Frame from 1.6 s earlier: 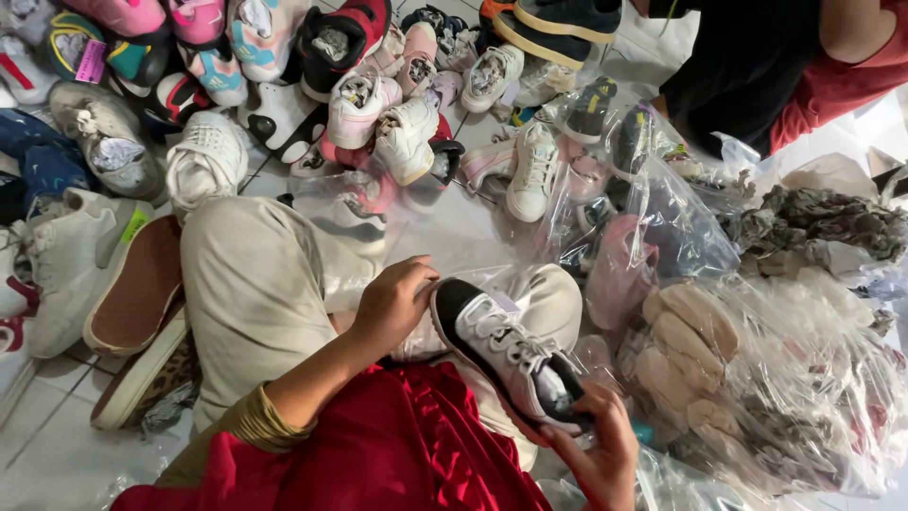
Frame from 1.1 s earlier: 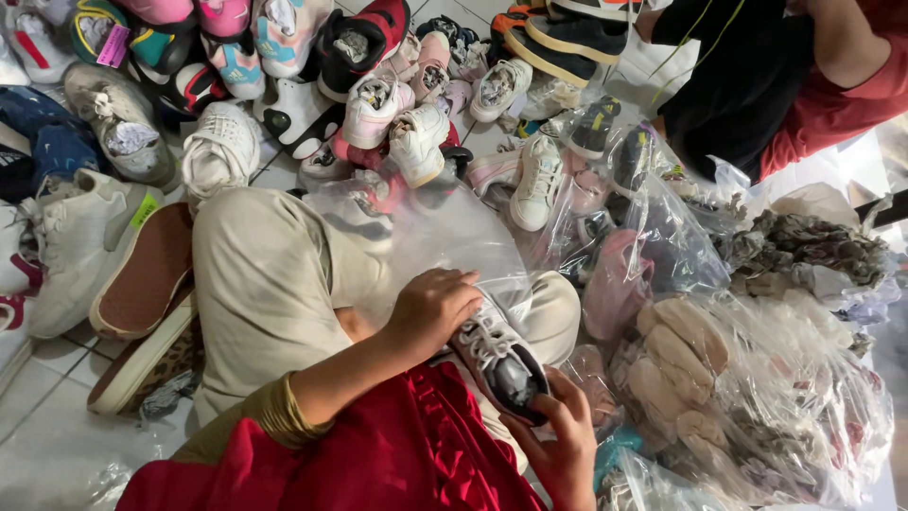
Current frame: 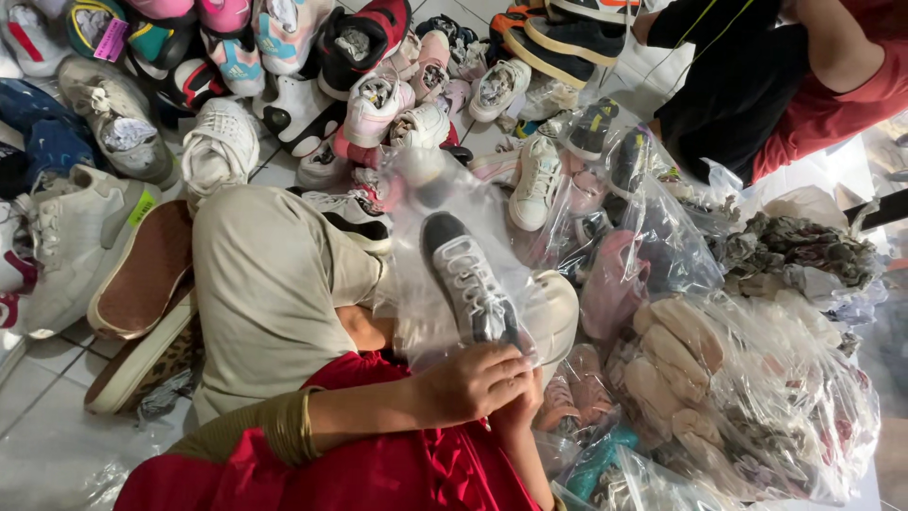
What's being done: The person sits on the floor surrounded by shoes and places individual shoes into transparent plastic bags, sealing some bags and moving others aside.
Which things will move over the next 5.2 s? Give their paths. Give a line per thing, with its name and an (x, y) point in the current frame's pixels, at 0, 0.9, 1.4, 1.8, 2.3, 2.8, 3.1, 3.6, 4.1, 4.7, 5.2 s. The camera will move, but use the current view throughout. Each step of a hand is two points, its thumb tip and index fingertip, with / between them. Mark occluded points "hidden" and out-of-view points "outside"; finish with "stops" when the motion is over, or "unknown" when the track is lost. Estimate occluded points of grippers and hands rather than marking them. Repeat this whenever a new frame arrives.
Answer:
black and white small sneaker: (470, 281) (477, 263) (458, 257) (459, 231) (451, 245) stops
black and white small sneaker: (345, 217) (345, 217) (345, 217) (345, 217) (345, 217) (345, 217) (343, 213) (342, 208) (528, 323) (505, 325) (427, 272)
clear plastic zip bag: (457, 267) (464, 293) (454, 281) (460, 271) (450, 274) (459, 275) (463, 278) (451, 271) (433, 277) (450, 278) (447, 272)
left hand: (521, 377)/(525, 372) (461, 353)/(454, 320) (427, 323)/(419, 305) (435, 326)/(423, 307) (443, 323)/(433, 302) (448, 329)/(443, 314) (436, 329)/(434, 314) (435, 331)/(433, 316) (417, 313)/(419, 301) (419, 299)/(416, 286) (427, 309)/(414, 302)
right hand: (504, 367)/(517, 355) (478, 297)/(495, 291) (456, 267)/(477, 260) (469, 266)/(486, 258) (464, 304)/(494, 250) (390, 236)/(398, 215) (384, 245)/(393, 217) (374, 235)/(378, 211) (588, 390)/(612, 357) (538, 369)/(555, 342) (443, 307)/(469, 289)

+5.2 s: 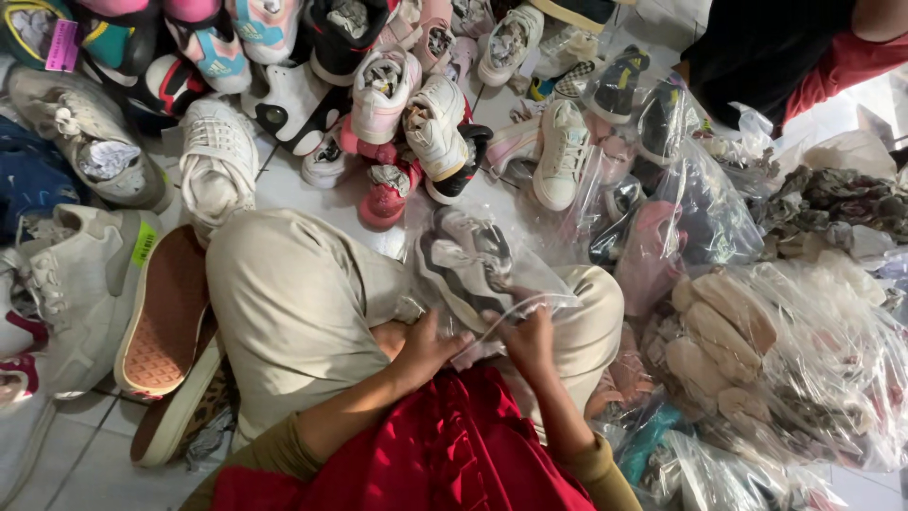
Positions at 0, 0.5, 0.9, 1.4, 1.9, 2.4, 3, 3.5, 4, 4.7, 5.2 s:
black and white small sneaker: (480, 241) (480, 241) (480, 241) (494, 248) (571, 321) (539, 248) (489, 254) (494, 236) stops
black and white small sneaker: (463, 278) (437, 258) (439, 254) (454, 257) (513, 313) (488, 244) (447, 250) (453, 233) stops
clear plastic zip bag: (485, 277) (473, 281) (479, 282) (488, 281) (574, 318) (530, 274) (473, 260) (482, 253) (497, 246) stops
left hand: (471, 324)/(453, 312) (485, 339)/(466, 325) (443, 331)/(418, 306) (434, 337)/(439, 332) (455, 254)/(455, 250) (434, 233)/(442, 240) (380, 252)/(380, 246) (403, 258)/(401, 231) (521, 284)/(514, 281) (525, 285)/(520, 282) (528, 278)/(520, 280)
right hand: (484, 314)/(508, 291) (440, 283)/(466, 257) (494, 324)/(507, 318) (564, 290)/(563, 282) (701, 295)/(700, 290) (637, 275)/(623, 273) (554, 266)/(546, 271) (548, 276)/(541, 290) (569, 273)/(555, 272) (559, 278)/(554, 280) (554, 280)/(551, 279)

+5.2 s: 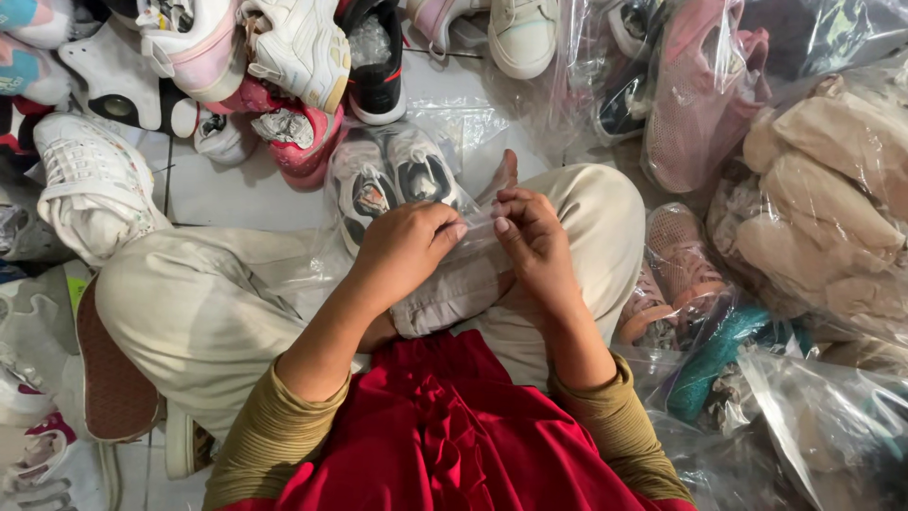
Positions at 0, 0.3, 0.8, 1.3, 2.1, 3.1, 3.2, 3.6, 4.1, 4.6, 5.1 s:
left hand: (461, 227)/(457, 228) (464, 233)/(459, 230) (472, 232)/(463, 230) (474, 233)/(466, 231) (476, 232)/(466, 233) (476, 235)/(464, 236) (474, 241)/(465, 233) (465, 246)/(456, 241) (467, 247)/(457, 246) (465, 244)/(457, 247) (448, 252)/(438, 242)
right hand: (498, 220)/(497, 216) (498, 220)/(497, 218) (498, 222)/(499, 220) (498, 224)/(501, 223) (485, 233)/(490, 224) (486, 234)/(492, 229) (486, 234)/(492, 229) (476, 246)/(482, 230) (475, 243)/(482, 234) (476, 242)/(482, 235) (483, 237)/(489, 228)

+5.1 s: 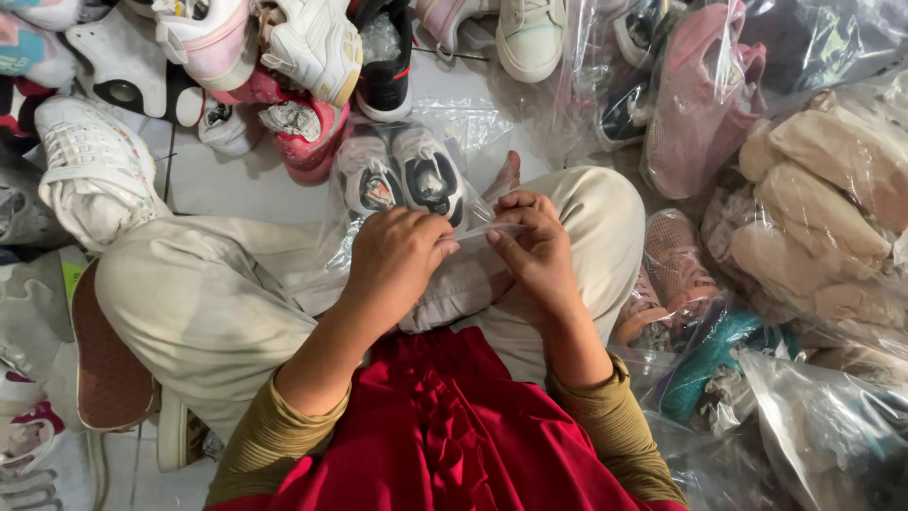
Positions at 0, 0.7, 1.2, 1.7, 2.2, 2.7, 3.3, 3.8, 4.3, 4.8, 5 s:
left hand: (455, 249)/(445, 238) (456, 249)/(448, 244) (457, 249)/(445, 248) (456, 250)/(444, 250) (457, 251)/(444, 254) (456, 256)/(447, 252) (458, 260)/(454, 247) (430, 263)/(417, 254) (431, 259)/(418, 255) stops
right hand: (489, 234)/(496, 226) (475, 246)/(482, 238) (478, 243)/(482, 234) (478, 244)/(484, 228) (479, 239)/(486, 224) (471, 245)/(463, 214) (473, 248)/(474, 213) (450, 247)/(440, 224) (443, 243)/(434, 220) stops

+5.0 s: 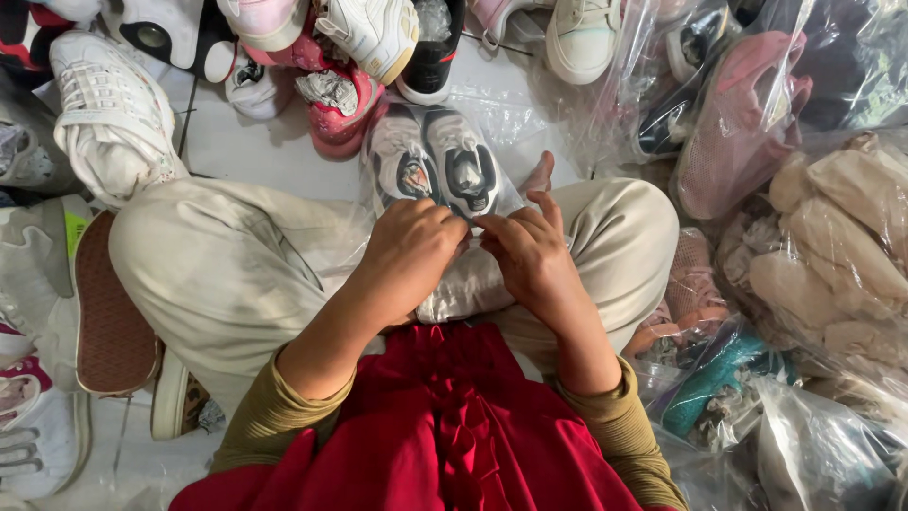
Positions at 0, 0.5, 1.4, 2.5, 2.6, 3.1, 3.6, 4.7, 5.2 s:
left hand: (464, 243)/(448, 248) (465, 244)/(450, 249) (464, 244)/(450, 253) (451, 244)/(431, 251) (452, 241)/(432, 251) (451, 238)/(435, 253) (429, 243)/(410, 249) (414, 247)/(397, 246) (415, 245)/(401, 251)
right hand: (480, 238)/(478, 218) (481, 237)/(477, 222) (477, 238)/(475, 217) (459, 242)/(471, 241) (459, 242)/(470, 242) (464, 236)/(473, 239) (444, 238)/(450, 234) (438, 238)/(441, 221) (435, 235)/(443, 235)

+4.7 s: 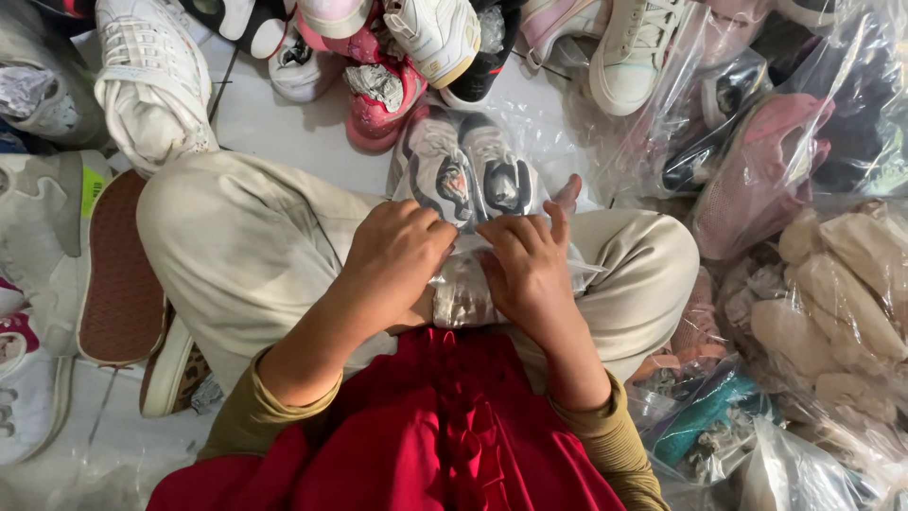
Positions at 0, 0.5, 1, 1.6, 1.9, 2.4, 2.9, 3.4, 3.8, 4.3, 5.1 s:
left hand: (449, 251)/(433, 249) (450, 250)/(436, 254) (455, 244)/(435, 259) (459, 247)/(434, 261) (461, 245)/(435, 258) (467, 247)/(438, 259) (432, 255)/(424, 244) (437, 251)/(423, 247) (438, 247)/(419, 251) (436, 249)/(419, 246) (425, 252)/(409, 236)
right hand: (477, 246)/(482, 229) (474, 242)/(481, 244) (470, 244)/(475, 245) (471, 240)/(476, 241) (471, 242)/(476, 243) (471, 241)/(475, 246) (475, 241)/(477, 240) (456, 240)/(462, 243) (455, 237)/(462, 243) (448, 238)/(455, 240) (435, 239)/(434, 234)

